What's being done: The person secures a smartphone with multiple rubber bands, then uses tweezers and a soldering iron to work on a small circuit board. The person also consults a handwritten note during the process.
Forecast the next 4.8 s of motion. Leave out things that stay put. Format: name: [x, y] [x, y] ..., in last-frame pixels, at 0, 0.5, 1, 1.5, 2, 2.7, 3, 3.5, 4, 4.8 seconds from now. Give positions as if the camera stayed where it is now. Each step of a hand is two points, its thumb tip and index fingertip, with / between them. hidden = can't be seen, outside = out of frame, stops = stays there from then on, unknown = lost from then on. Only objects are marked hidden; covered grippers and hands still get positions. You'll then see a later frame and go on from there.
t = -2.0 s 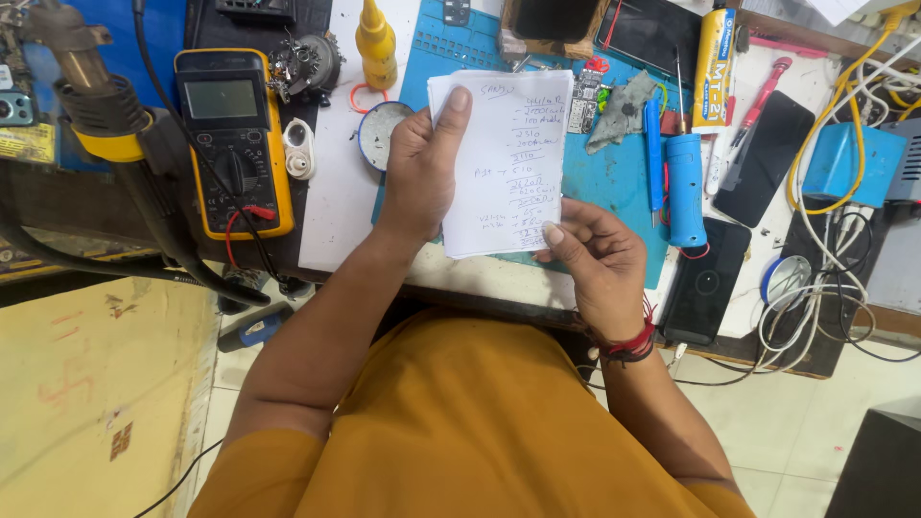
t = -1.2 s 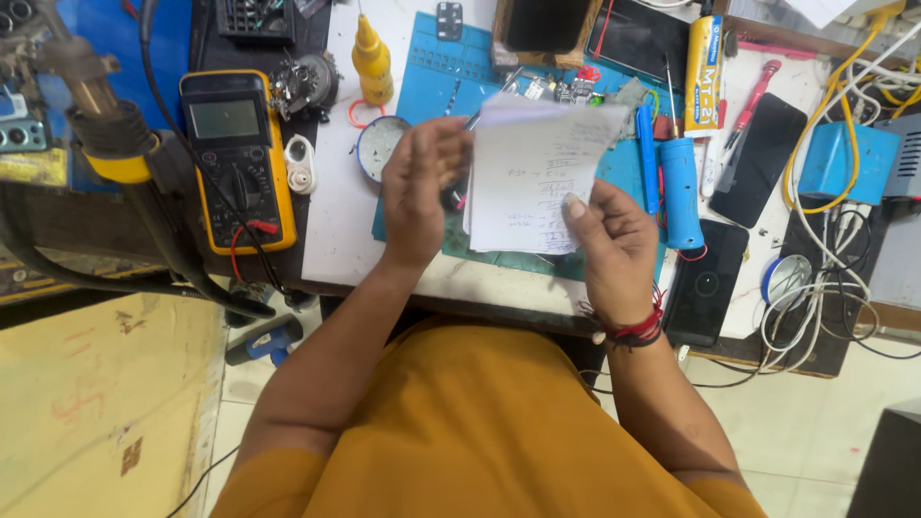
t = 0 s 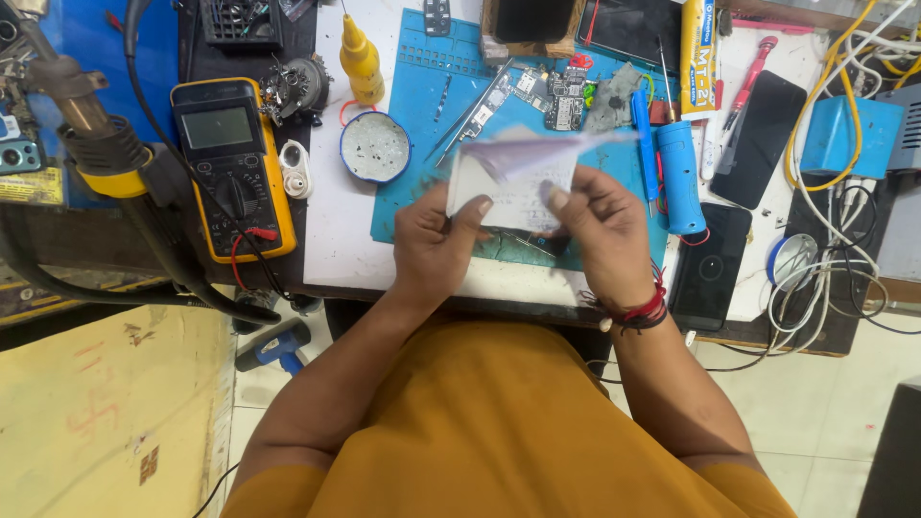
handwritten paper notes: [515, 178] [508, 140] [507, 135] [476, 103] [440, 50] stops
smartphone with blue screen lettering: hidden hidden hidden [540, 224] [530, 202] [529, 209] [526, 216] [527, 227] stops
orange rubber band: [578, 62] [578, 62] [578, 62] [578, 62] [578, 62] [583, 57] [569, 101] [547, 213] [648, 264] [563, 235]
pink rubber band: hidden hidden hidden hidden hidden hidden [569, 104] [547, 212] [539, 187] [524, 144]
left hand: [486, 201]/[494, 192] [477, 185]/[488, 179] [477, 186]/[491, 180] [466, 176]/[488, 176] [504, 253]/[508, 178] [529, 251]/[537, 158] [543, 234]/[530, 171] [534, 212]/[537, 202] [533, 190]/[524, 182] [553, 235]/[542, 231]
right hand: [555, 197]/[548, 177] [557, 216]/[543, 180] [557, 216]/[542, 180] [550, 166]/[534, 135] [605, 93]/[606, 77] [585, 50]/[591, 40] [585, 97]/[590, 80] [560, 214]/[567, 188] [658, 236]/[630, 256] [579, 226]/[577, 218]

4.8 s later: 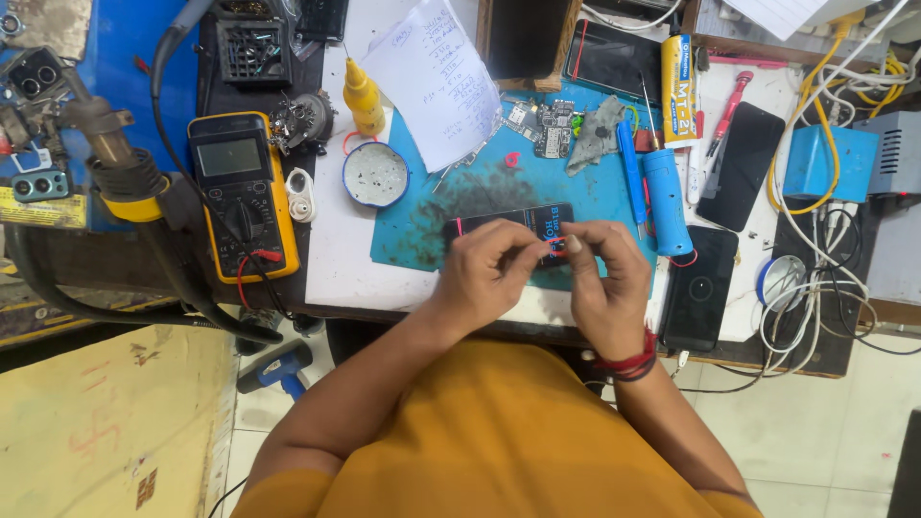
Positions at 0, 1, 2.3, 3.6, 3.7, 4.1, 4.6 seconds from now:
smartphone with blue screen lettering: [509, 239] [520, 242] [529, 254] [541, 262] [507, 213] [554, 222] [507, 264]
orange rubber band: [555, 245] [649, 276] [560, 266] [573, 240] [535, 227] [582, 228] [558, 272]
left hand: [547, 245]/[536, 242] [522, 280]/[515, 194] [543, 289]/[553, 212] [547, 300]/[565, 229] [537, 254]/[526, 175] [577, 248]/[558, 177] [525, 305]/[555, 238]
right hand: [570, 236]/[568, 228] [609, 276]/[672, 210] [565, 320]/[560, 267] [599, 219]/[568, 188] [608, 254]/[579, 243] [593, 248]/[620, 185] [581, 219]/[577, 230]

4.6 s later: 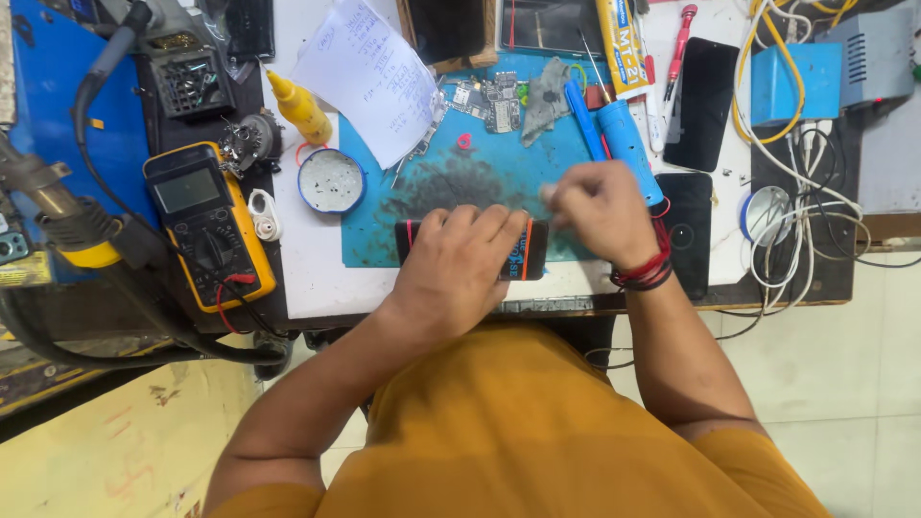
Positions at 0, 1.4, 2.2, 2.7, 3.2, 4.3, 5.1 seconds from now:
smartphone with blue screen lettering: [472, 249] [468, 220] [484, 239] [481, 236] [503, 244] [503, 250] [524, 259]
orange rubber band: [527, 249] [419, 221] [437, 247] hidden hidden hidden hidden
pink rubber band: [465, 141] hidden [521, 305] [610, 250] [562, 258] [538, 270] [568, 235]
left hand: [502, 287]/[518, 216] [451, 239]/[467, 240] [502, 298]/[503, 289] [508, 280]/[492, 219] [500, 261]/[500, 213] [509, 268]/[514, 212] [516, 281]/[532, 209]
right hand: [551, 194]/[552, 207] [466, 149]/[467, 135] [556, 316]/[559, 333] [566, 284]/[638, 192] [539, 258]/[542, 232] [523, 305]/[517, 243] [539, 256]/[564, 169]

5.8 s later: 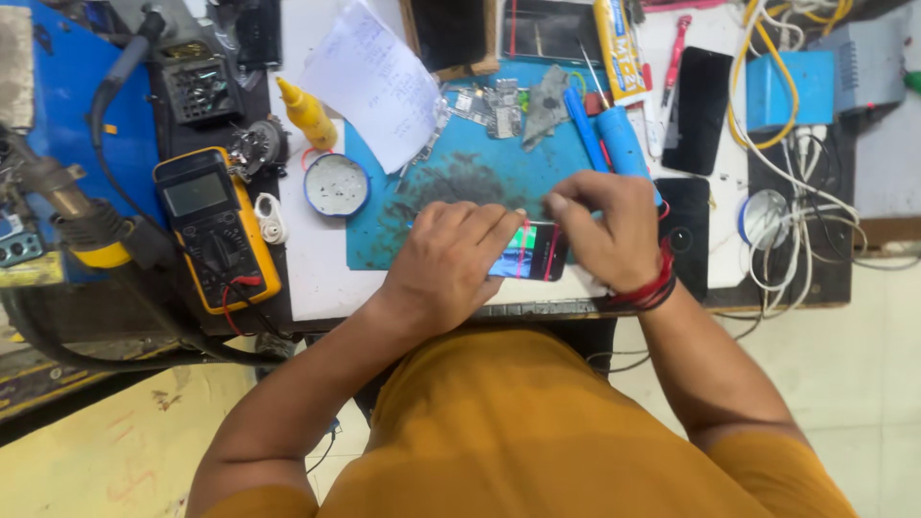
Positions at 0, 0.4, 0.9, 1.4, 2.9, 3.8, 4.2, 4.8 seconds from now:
smartphone with blue screen lettering: [497, 248] [504, 261] [498, 213] [487, 216] [505, 233] stops
pink rubber band: [524, 250] [530, 268] [507, 209] [495, 215] hidden [468, 251] [468, 251] [478, 242]
yellow rubber band: [524, 99] [524, 99] [524, 99] [524, 99] [517, 192] [551, 266] [581, 282] [610, 213]
left hand: [499, 276]/[517, 213] [504, 295]/[531, 229] [518, 253]/[479, 175] [509, 247]/[468, 177] [512, 202]/[514, 190] [456, 223]/[455, 220] [550, 323]/[563, 295] [505, 271]/[493, 195]
right hand: [563, 198]/[555, 196] [564, 245]/[548, 237] [539, 235]/[558, 222] [519, 244]/[528, 237] [534, 196]/[528, 202] [594, 272]/[582, 286] [574, 274]/[565, 254] [580, 222]/[609, 169]

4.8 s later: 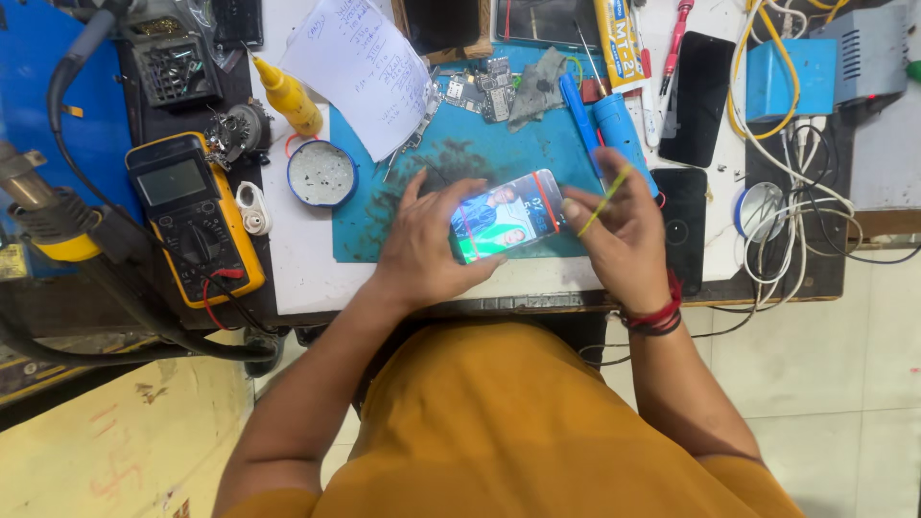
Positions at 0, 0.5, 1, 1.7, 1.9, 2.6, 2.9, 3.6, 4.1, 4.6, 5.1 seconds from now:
smartphone with blue screen lettering: [499, 220] [506, 226] [473, 165] [526, 288] [478, 198] [476, 175] [476, 165] [479, 216] [484, 213] [485, 216] [483, 256]
orange rubber band: [545, 201] [555, 223] [504, 125] [575, 303] [503, 176] [471, 107] [508, 134] [518, 192] [505, 163] [508, 162] [540, 267]
pink rubber band: [469, 233] [459, 217] [447, 199] [446, 222] [446, 230] [445, 212] [445, 204] [440, 247] [458, 248] [458, 250] hidden
yellow rubber band: [604, 201] [545, 223] [509, 215] [544, 181] [537, 179] [508, 172] [539, 194] [493, 207] [489, 207] [487, 210] [505, 240]
left hand: [497, 262]/[484, 183] [478, 237]/[504, 184] [496, 217]/[474, 136] [500, 304]/[539, 253] [490, 243]/[453, 158] [495, 189]/[484, 139] [495, 209]/[451, 131] [483, 264]/[464, 190] [500, 260]/[481, 192] [504, 258]/[484, 190] [477, 279]/[499, 209]
right hand: [574, 210]/[603, 155] [531, 251]/[533, 195] [576, 263]/[538, 254] [542, 187]/[541, 135] [599, 132]/[549, 114] [599, 220]/[570, 217] [514, 204]/[538, 131] [566, 150]/[557, 150] [508, 235]/[519, 225] [501, 232]/[516, 224] [551, 224]/[529, 217]

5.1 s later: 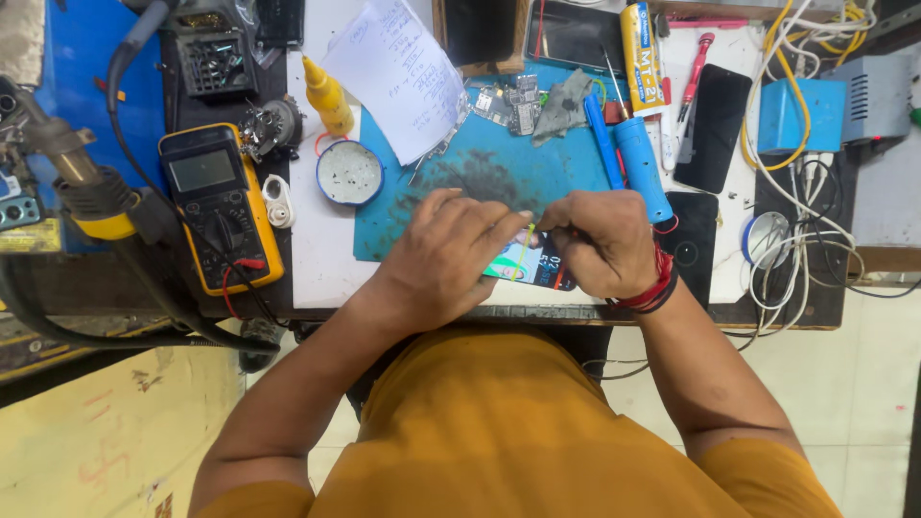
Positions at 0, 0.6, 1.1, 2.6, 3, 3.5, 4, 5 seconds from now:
smartphone with blue screen lettering: [507, 259] [522, 230] [500, 223] stops
orange rubber band: [561, 273] [568, 222] [506, 172] [497, 175] stops
yellow rubber band: [527, 245] [520, 226] [502, 209] stops
green rubber band: [597, 89] [597, 89] hidden [537, 257] [512, 260] [535, 278] [552, 278] hidden
left hand: [493, 281]/[522, 213] [507, 271]/[510, 188] [491, 232]/[496, 215] [473, 247]/[481, 253] [494, 260]/[495, 260] [489, 256]/[491, 284] [487, 275]/[444, 283] [521, 288]/[529, 280]
right hand: [570, 232]/[550, 224] [584, 206]/[557, 171] [563, 124]/[567, 107] [582, 246]/[567, 258] [511, 277]/[506, 248] [582, 271]/[575, 284] [613, 281]/[606, 296] [609, 79]/[617, 86]

